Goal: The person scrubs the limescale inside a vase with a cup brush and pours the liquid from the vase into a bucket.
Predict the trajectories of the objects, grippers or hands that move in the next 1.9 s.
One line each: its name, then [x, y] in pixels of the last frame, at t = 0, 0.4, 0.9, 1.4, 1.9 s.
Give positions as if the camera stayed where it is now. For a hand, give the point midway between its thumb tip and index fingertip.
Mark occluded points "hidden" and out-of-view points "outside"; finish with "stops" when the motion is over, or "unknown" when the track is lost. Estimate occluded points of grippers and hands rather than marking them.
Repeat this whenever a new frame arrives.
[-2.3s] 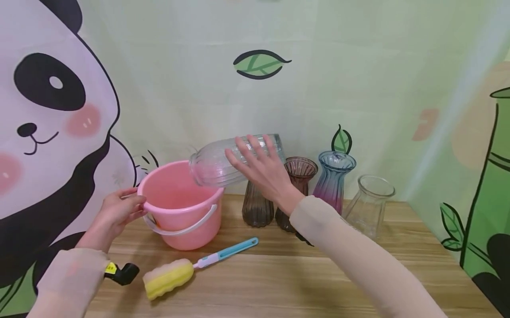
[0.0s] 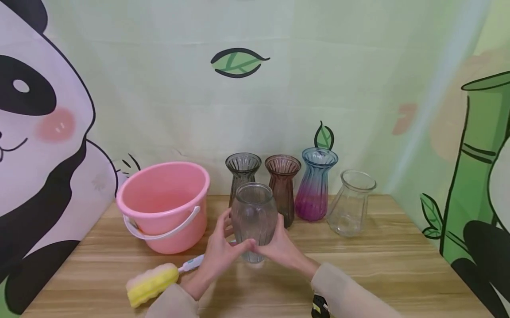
clear ribbed rounded glass vase: [254, 221] [271, 229] [298, 227] [319, 218] hidden
left hand: [242, 218] [259, 224] [274, 229] [266, 240] unknown
right hand: [256, 221] [272, 227] [297, 225] [314, 220] unknown

